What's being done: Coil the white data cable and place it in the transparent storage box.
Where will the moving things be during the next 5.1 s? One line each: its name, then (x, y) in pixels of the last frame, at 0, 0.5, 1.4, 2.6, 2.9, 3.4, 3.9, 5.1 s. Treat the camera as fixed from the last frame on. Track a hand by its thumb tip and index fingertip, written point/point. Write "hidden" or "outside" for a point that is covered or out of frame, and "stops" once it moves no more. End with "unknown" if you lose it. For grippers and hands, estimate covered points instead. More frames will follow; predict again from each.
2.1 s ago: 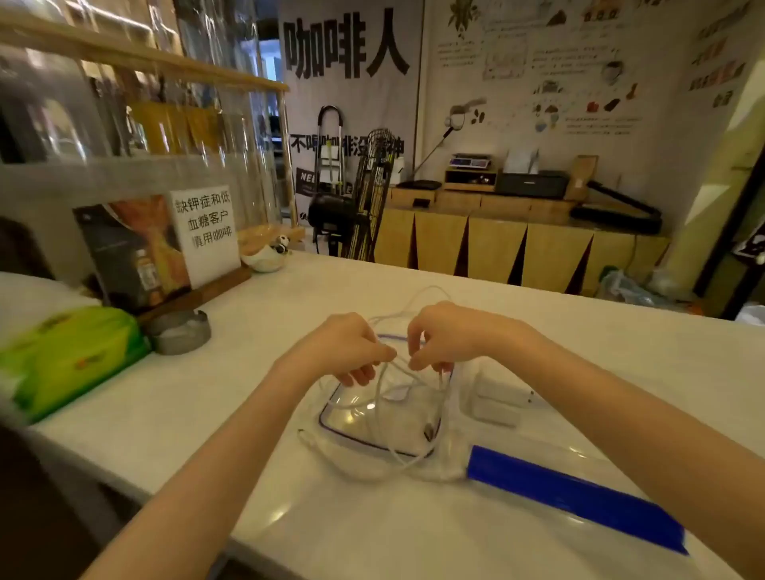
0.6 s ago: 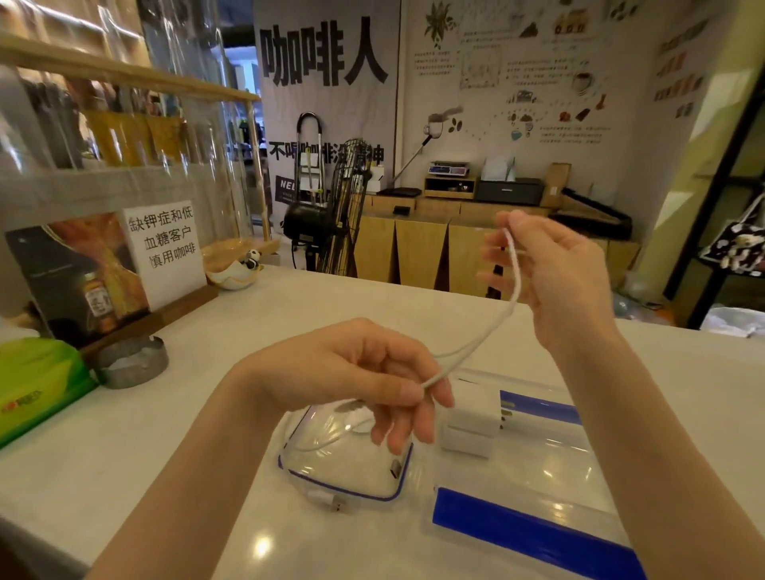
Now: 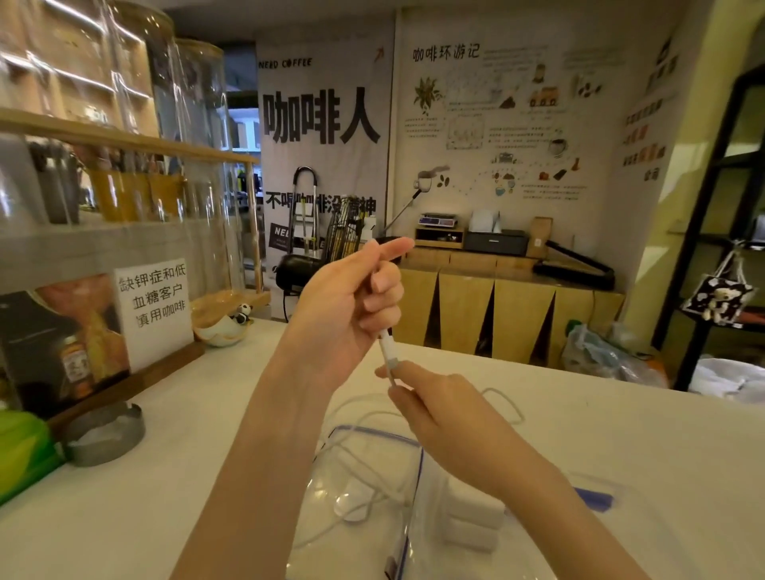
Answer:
white data cable: (392, 371) (411, 364) (420, 346) (441, 329) (378, 340) (427, 338) (440, 324) (471, 347)
left hand: (378, 241)/(417, 244) (419, 307)/(440, 325) (397, 242)/(446, 244) (447, 297)/(456, 344) (370, 234)/(396, 246) (433, 314)/(434, 349) (440, 267)/(445, 295) (479, 288)/(469, 334)
right hand: (384, 379)/(366, 371) (411, 359)/(403, 377) (408, 358)/(394, 370) (460, 292)/(431, 299) (372, 361)/(350, 384) (437, 330)/(421, 325) (458, 289)/(427, 319) (517, 300)/(492, 307)

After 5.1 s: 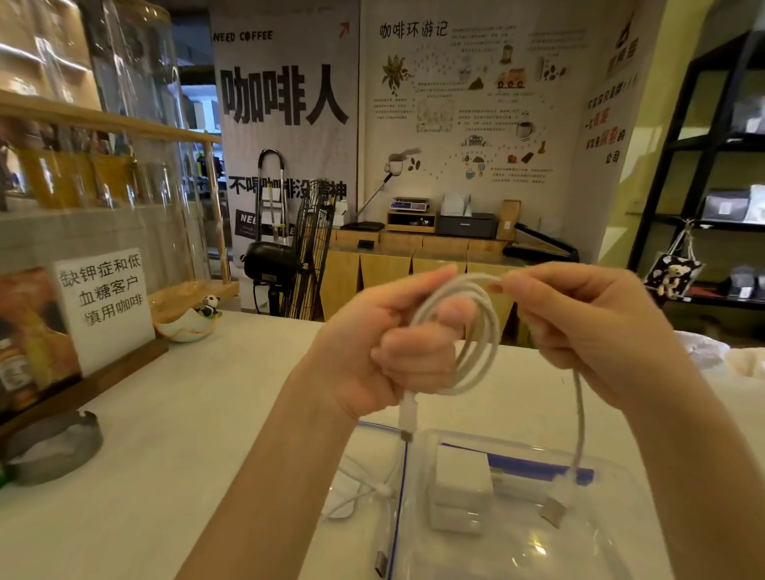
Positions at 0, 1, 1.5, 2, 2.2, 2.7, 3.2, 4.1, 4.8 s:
white data cable: (464, 332) (452, 311) (430, 365) (494, 315) (500, 307) (479, 325) (471, 326) (473, 311) (554, 433)
left hand: (470, 269)/(464, 319) (466, 305)/(466, 358) (449, 277)/(449, 361) (478, 295)/(493, 329) (478, 292)/(491, 339) (460, 301)/(463, 342) (454, 310)/(452, 347) (446, 284)/(449, 327) (534, 400)/(535, 435)
right hand: (512, 280)/(484, 289) (435, 349)/(427, 348) (426, 321)/(430, 330) (504, 266)/(485, 304) (514, 257)/(504, 312) (497, 289)/(479, 329) (461, 296)/(450, 275) (473, 291)/(464, 315) (565, 417)/(566, 435)

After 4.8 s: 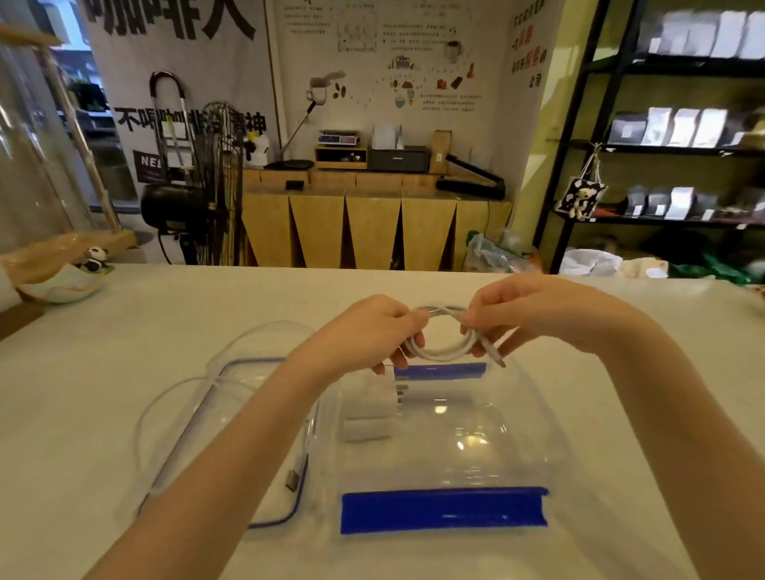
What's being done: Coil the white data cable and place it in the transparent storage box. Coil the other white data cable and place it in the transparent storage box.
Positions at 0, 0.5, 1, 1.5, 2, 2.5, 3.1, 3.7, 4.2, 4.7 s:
white data cable: (441, 334) (462, 386) (470, 407) (470, 409) stops
white data cable: (227, 383) (227, 383) (227, 383) (227, 383) (227, 383) (227, 383) (232, 424) (226, 375) (294, 268) (187, 258)
left hand: (432, 309)/(432, 341) (455, 381)/(442, 391) (453, 387)/(456, 387) (458, 398)/(443, 395) (443, 365)/(446, 363) (405, 362)/(414, 356) (252, 412)/(251, 399) (239, 309)/(268, 318) (249, 165)/(308, 167) (212, 143)/(275, 155)
right hand: (457, 319)/(459, 336) (482, 378)/(490, 384) (487, 383)/(496, 378) (491, 390)/(488, 376) (443, 353)/(437, 339) (433, 356)/(429, 345) (264, 413)/(267, 396) (235, 349)/(235, 349) (296, 197)/(294, 187) (223, 264)/(210, 282)

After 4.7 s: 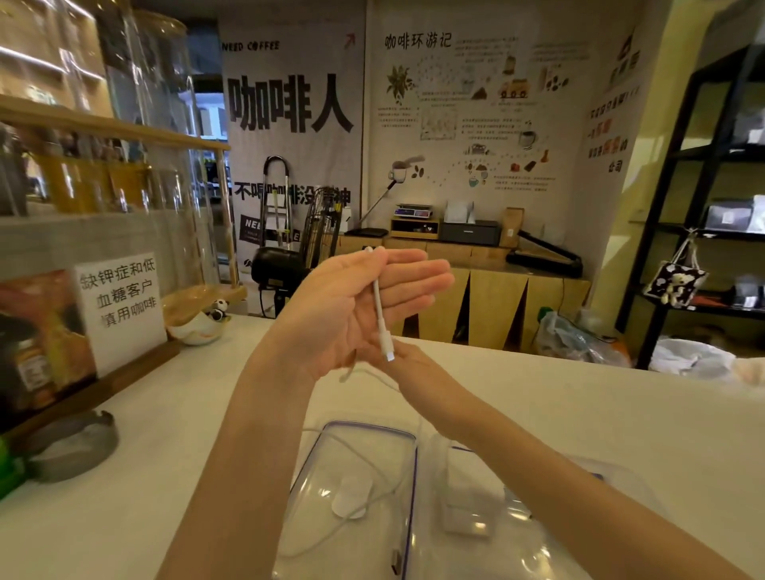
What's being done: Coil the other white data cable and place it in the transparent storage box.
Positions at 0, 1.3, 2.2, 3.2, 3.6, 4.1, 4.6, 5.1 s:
white data cable: (373, 347) (386, 304) (381, 348) (400, 352) (397, 302) (374, 327) (412, 373) (349, 365)
left hand: (383, 250)/(430, 261) (379, 280)/(397, 333) (361, 248)/(392, 258) (440, 330)/(408, 387) unknown
right hand: (365, 342)/(345, 354) (384, 275)/(379, 271) (368, 353)/(338, 360) (424, 337)/(432, 329) (424, 324)/(401, 295) (368, 374)/(351, 355) (415, 376)/(401, 370) (464, 435)/(434, 397)

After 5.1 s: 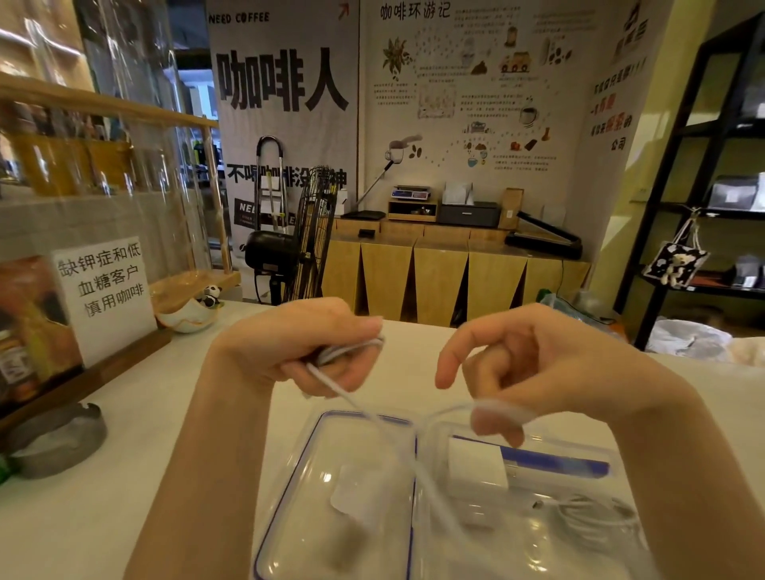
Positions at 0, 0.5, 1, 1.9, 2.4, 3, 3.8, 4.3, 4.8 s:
white data cable: (343, 355) (358, 323) (406, 328) (337, 278) (426, 341) (393, 278) (427, 334) (428, 325) (489, 301)
left hand: (397, 318)/(355, 382) (394, 284)/(385, 328) (444, 297)/(426, 364) (321, 213)/(362, 229) (451, 307)/(462, 367) (386, 228)/(406, 241) (447, 293)/(456, 351) (455, 266)/(442, 333) (481, 269)/(491, 325)
right hand: (469, 433)/(436, 392) (397, 330)/(382, 370) (470, 270)/(445, 279) (366, 368)/(330, 358) (498, 272)/(475, 299) (417, 319)/(397, 306) (439, 327)/(440, 329) (448, 294)/(435, 329) (517, 254)/(501, 307)

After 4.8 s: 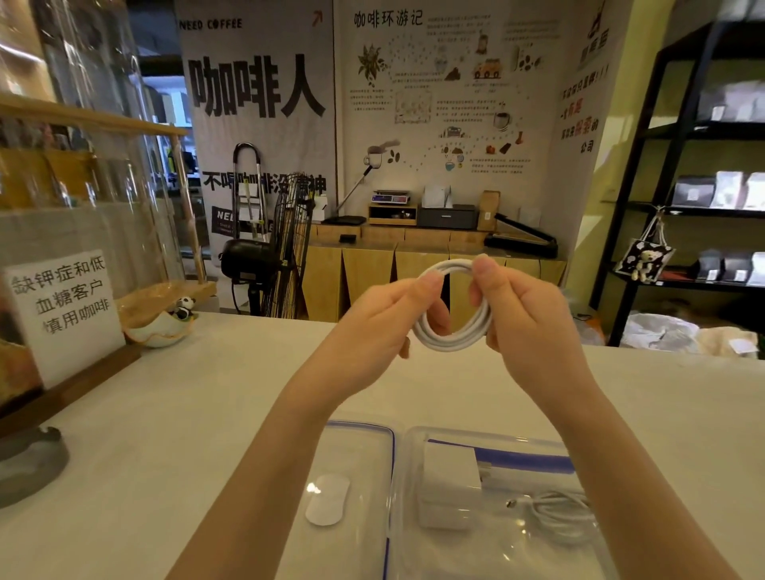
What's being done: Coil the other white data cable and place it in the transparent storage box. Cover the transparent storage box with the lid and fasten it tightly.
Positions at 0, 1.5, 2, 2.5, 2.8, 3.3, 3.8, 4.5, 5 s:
white data cable: (452, 305) (434, 307) (446, 312) (458, 346) (499, 441) (512, 541) (510, 559) stops
left hand: (441, 274)/(455, 328) (425, 288)/(415, 327) (436, 290)/(427, 329) (458, 310)/(439, 352) (495, 413)/(471, 448) (495, 516)/(475, 524) (498, 548)/(488, 548) (438, 449)/(451, 451) (270, 507)/(254, 471)
right hand: (477, 257)/(464, 310) (452, 273)/(458, 260) (453, 270)/(427, 274) (458, 334)/(510, 395) (525, 424)/(518, 443) (527, 520)/(527, 517) (524, 543)/(518, 531) (453, 423)/(442, 425) (370, 418)/(368, 419)

